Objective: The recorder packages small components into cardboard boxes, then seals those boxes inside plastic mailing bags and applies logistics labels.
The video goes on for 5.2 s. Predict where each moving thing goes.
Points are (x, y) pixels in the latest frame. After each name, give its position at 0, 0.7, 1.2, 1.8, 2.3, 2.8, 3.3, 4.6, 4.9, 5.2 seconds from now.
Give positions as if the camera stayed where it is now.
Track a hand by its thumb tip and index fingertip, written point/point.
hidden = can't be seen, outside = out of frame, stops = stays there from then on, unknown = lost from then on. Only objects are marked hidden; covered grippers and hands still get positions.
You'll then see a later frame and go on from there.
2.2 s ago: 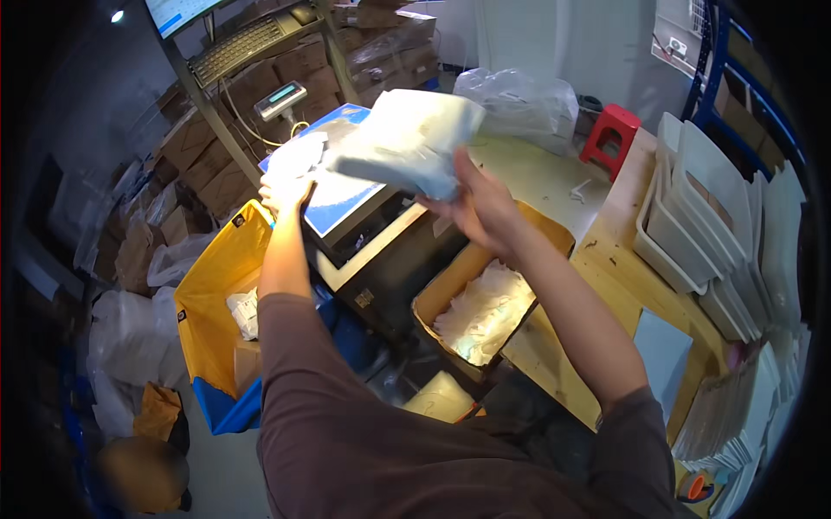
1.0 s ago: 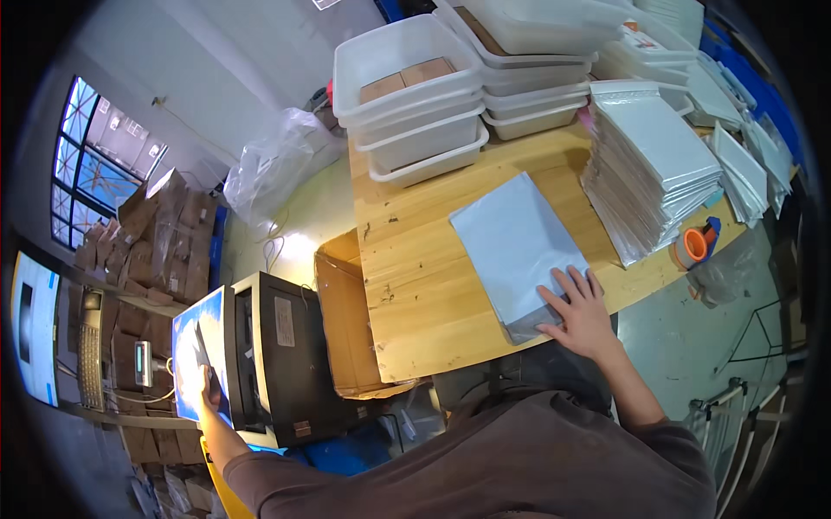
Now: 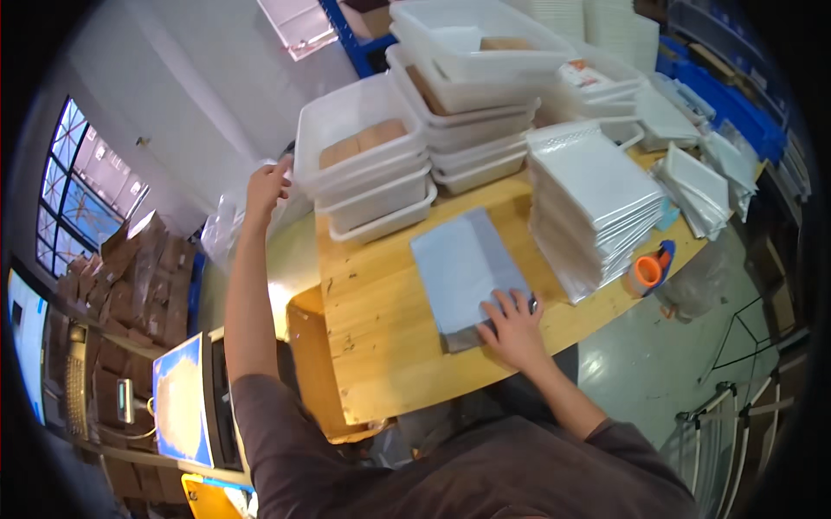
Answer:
white plastic tub: (357, 132) (324, 174) (288, 269) (289, 261) (379, 237) (663, 91) outside hidden hidden hidden
small brown cardboard box: (380, 135) (348, 157) (304, 273) (408, 287) (408, 287) (408, 287) (408, 287) (408, 287) (414, 284) (391, 260)
small brown cardboard box: (339, 152) (292, 194) (305, 309) (420, 340) stops
white printed shipping label: hidden hidden hidden (355, 291) (355, 291) (360, 308) (354, 311) (415, 250) (426, 238) (453, 238)
left hand: (286, 164)/(289, 175) (222, 221)/(231, 210) (322, 382)/(321, 393) (297, 354)/(304, 365) (418, 358)/(402, 347) (359, 311)/(345, 293) (346, 314)/(338, 304) (414, 292)/(407, 269) (410, 302)/(395, 267) (392, 283)/(377, 257)
right hand: (483, 326)/(490, 305) (489, 319)/(498, 294) (490, 326)/(493, 301) (494, 318)/(494, 295) (485, 352)/(491, 301) (705, 284)/(713, 253) outside (446, 246)/(447, 222) (456, 234)/(457, 215) (464, 229)/(466, 208)

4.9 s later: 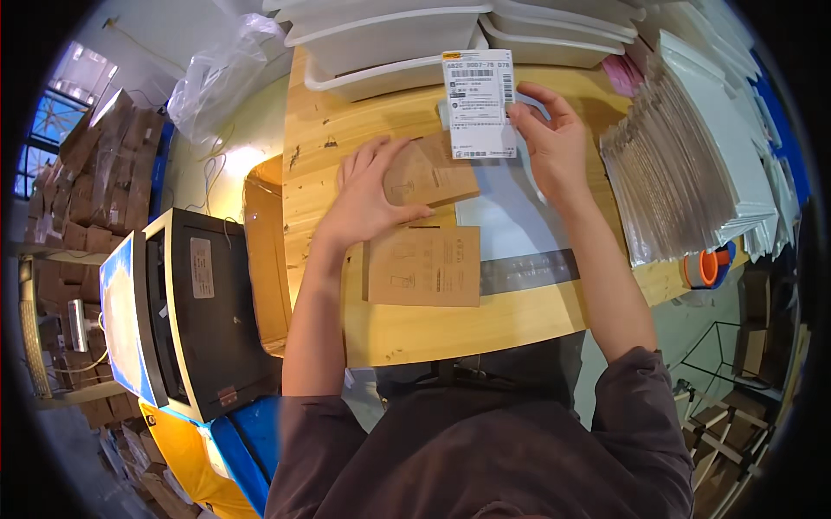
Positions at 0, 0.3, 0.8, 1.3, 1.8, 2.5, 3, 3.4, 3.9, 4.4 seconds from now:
small brown cardboard box: (428, 170) (402, 127) (443, 143) (397, 121) (427, 147) (437, 151) (441, 153) (455, 165) (456, 178) (452, 171)
white printed shipping label: (479, 104) (520, 118) (513, 113) stops
white phone charging stand: hidden hidden (458, 208) (477, 167) (485, 186) (457, 158) (446, 168) (449, 185) hidden hidden
left hand: (414, 196)/(402, 139) (396, 163)/(378, 118) (393, 153)/(407, 136) (356, 141)/(405, 124) (417, 168)/(403, 121) (396, 153)/(391, 142) (395, 155)/(392, 141) (389, 190)/(405, 153) (404, 216)/(419, 166) (425, 218)/(431, 161)
right hand: (514, 114)/(520, 87) (525, 110)/(535, 83) (468, 145)/(480, 101) (473, 147)/(468, 118) (480, 146)/(477, 122) (503, 131)/(500, 113) (495, 143)/(491, 114) (503, 145)/(490, 105) (513, 197)/(485, 152) (488, 193)/(477, 141)

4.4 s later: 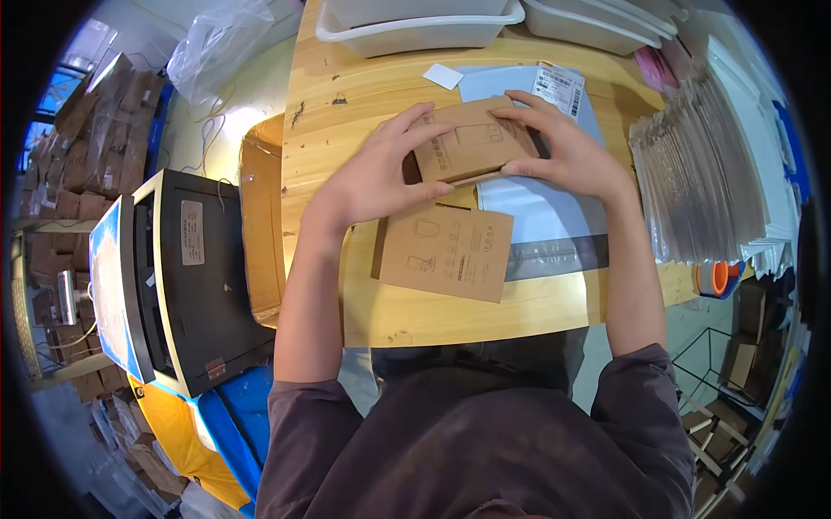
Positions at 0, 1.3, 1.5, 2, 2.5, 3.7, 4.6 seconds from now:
small brown cardboard box: (473, 140) (543, 97) (465, 199) (441, 142) (410, 139) (369, 135) (373, 121)
small brown cardboard box: (444, 252) (403, 148) (403, 203) (455, 156) stops
small gray adhesive pad: (443, 75) (443, 75) (443, 75) (443, 75) (434, 73) (446, 113) (477, 122)
left hand: (438, 188)/(449, 127) (357, 115)/(386, 120) (414, 118)/(439, 147) (410, 121)/(396, 82) (395, 173)/(409, 115) (317, 93)/(321, 88) (444, 142)/(450, 125)
right hand: (509, 168)/(501, 111) (592, 98)/(560, 67) (498, 165)/(478, 109) (496, 129)/(497, 91) (458, 71)/(457, 53) (470, 134)/(452, 112) (488, 127)/(497, 73)

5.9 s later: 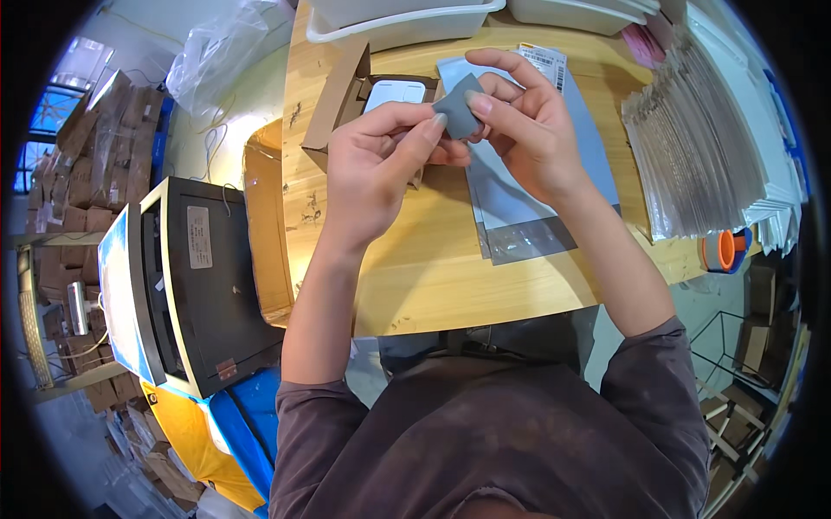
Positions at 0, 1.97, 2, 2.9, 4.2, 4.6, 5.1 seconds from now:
small gray adhesive pad: (460, 108) (442, 111) (442, 111) (446, 120) (454, 118) (449, 113) (451, 108)
left hand: (436, 130)/(450, 121) (436, 136)/(439, 122) (436, 136)/(440, 122) (432, 132)/(436, 120) (441, 132)/(445, 119) (435, 127)/(439, 115) (415, 113)/(421, 104)
right hand: (479, 105)/(464, 59) (466, 124)/(453, 110) (465, 124)/(453, 111) (462, 117)/(455, 113) (470, 102)/(457, 102) (466, 119)/(450, 111) (465, 111)/(463, 65)

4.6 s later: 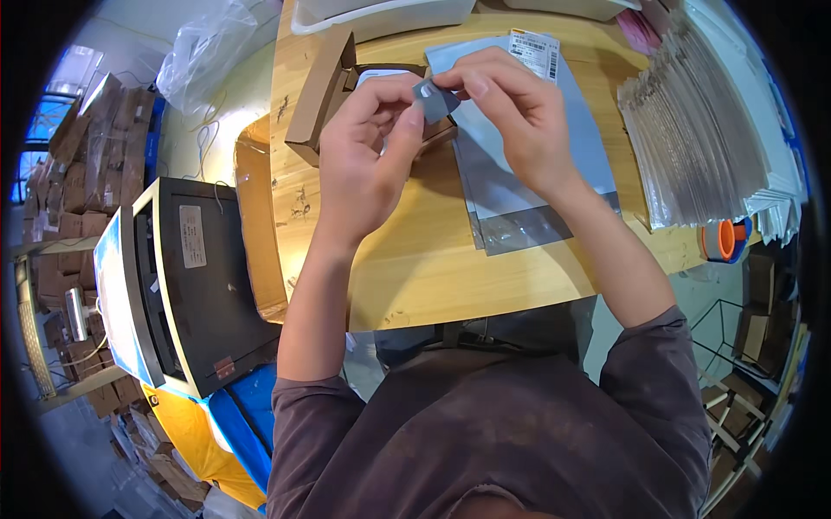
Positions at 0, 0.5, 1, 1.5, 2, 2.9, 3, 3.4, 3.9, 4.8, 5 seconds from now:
small brown cardboard box: (345, 101) (345, 101) (345, 101) (367, 115) (380, 125) (374, 140) (380, 147) (381, 123) (331, 64) (384, 111) (402, 123)
small brown cardboard box: (439, 134) (439, 134) (439, 134) (439, 134) (439, 134) (439, 134) (439, 134) (439, 134) (439, 134) (439, 134) (367, 193)
white printed shipping label: (535, 54) (535, 54) (535, 54) (535, 54) (535, 54) (527, 61) (537, 53) (522, 51) (499, 73) (478, 58) (468, 47)
white phone charging stand: (380, 78) (380, 78) (380, 78) (384, 125) (406, 178) hidden hidden hidden hidden hidden hidden
small gray adhesive pad: (434, 100) (436, 94) (413, 103) (382, 99) hidden hidden hidden hidden hidden hidden hidden
left hand: (421, 115)/(426, 102) (400, 101)/(407, 92) (179, 162)/(160, 110) (372, 122)/(349, 59) (388, 183)/(371, 64) (379, 115)/(330, 66) (371, 106)/(321, 63) (329, 86)/(335, 74) (267, 83)/(293, 71) (337, 108)/(321, 93) (392, 165)/(362, 122)
right hand: (453, 106)/(437, 98) (452, 97)/(449, 49) (437, 117)/(423, 94) (426, 152)/(410, 106) (434, 184)/(411, 110) (519, 59)/(547, 31) (539, 62)/(565, 38) (539, 33)/(548, 21) (482, 78)/(506, 45) (502, 73)/(511, 64) (493, 64)/(492, 57)

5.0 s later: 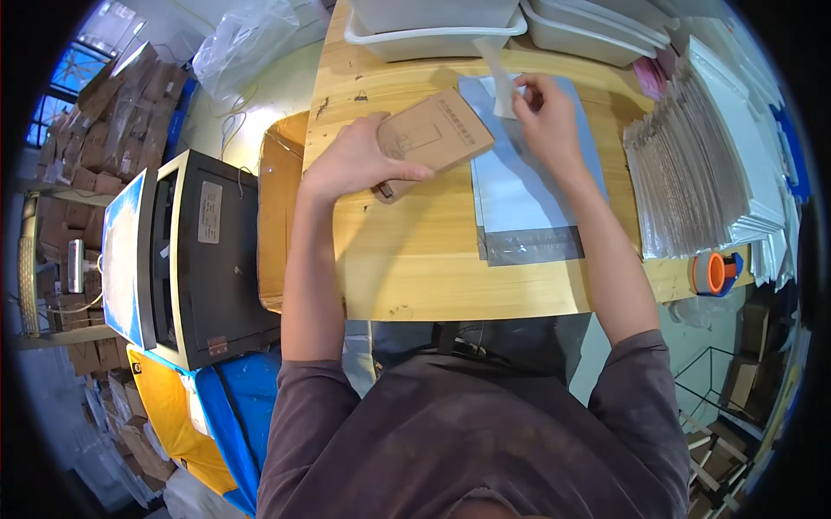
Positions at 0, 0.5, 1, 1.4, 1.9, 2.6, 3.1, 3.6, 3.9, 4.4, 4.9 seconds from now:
small brown cardboard box: (432, 136) (380, 86) (438, 115) (506, 84) (502, 85) (577, 55) (622, 177) (620, 253) (569, 243) (585, 223) (583, 224)
small brown cardboard box: (399, 186) (390, 62) (430, 60) (508, 54) (505, 54) (602, 40) (659, 163) (587, 271) (544, 272) (552, 241) (552, 241)
white printed shipping label: (499, 78) (399, 118) (305, 173) (346, 135) (365, 112) stops
flat gray plastic mailing bag: (528, 171) (528, 171) (528, 171) (528, 171) (528, 171) (534, 155) (526, 151) (515, 146) (513, 136) (518, 128) (506, 131)
left hand: (418, 171)/(395, 130) (380, 103)/(353, 67) (405, 98)/(389, 74) (405, 134)/(387, 105) (421, 112)/(398, 71) (526, 221)/(535, 175) (523, 206)/(522, 196) (514, 171)/(514, 164) (506, 169)/(506, 164) (490, 162)/(498, 152) (507, 174)/(524, 161)
right hand: (518, 96)/(518, 89) (510, 97)/(513, 85) (499, 100)/(493, 69) (512, 99)/(541, 63) (510, 110)/(534, 64) (613, 62)/(584, 48) (627, 211)/(680, 200) (653, 293)/(640, 263) (618, 280)/(604, 254) (616, 269)/(600, 244) (619, 260)/(602, 237)

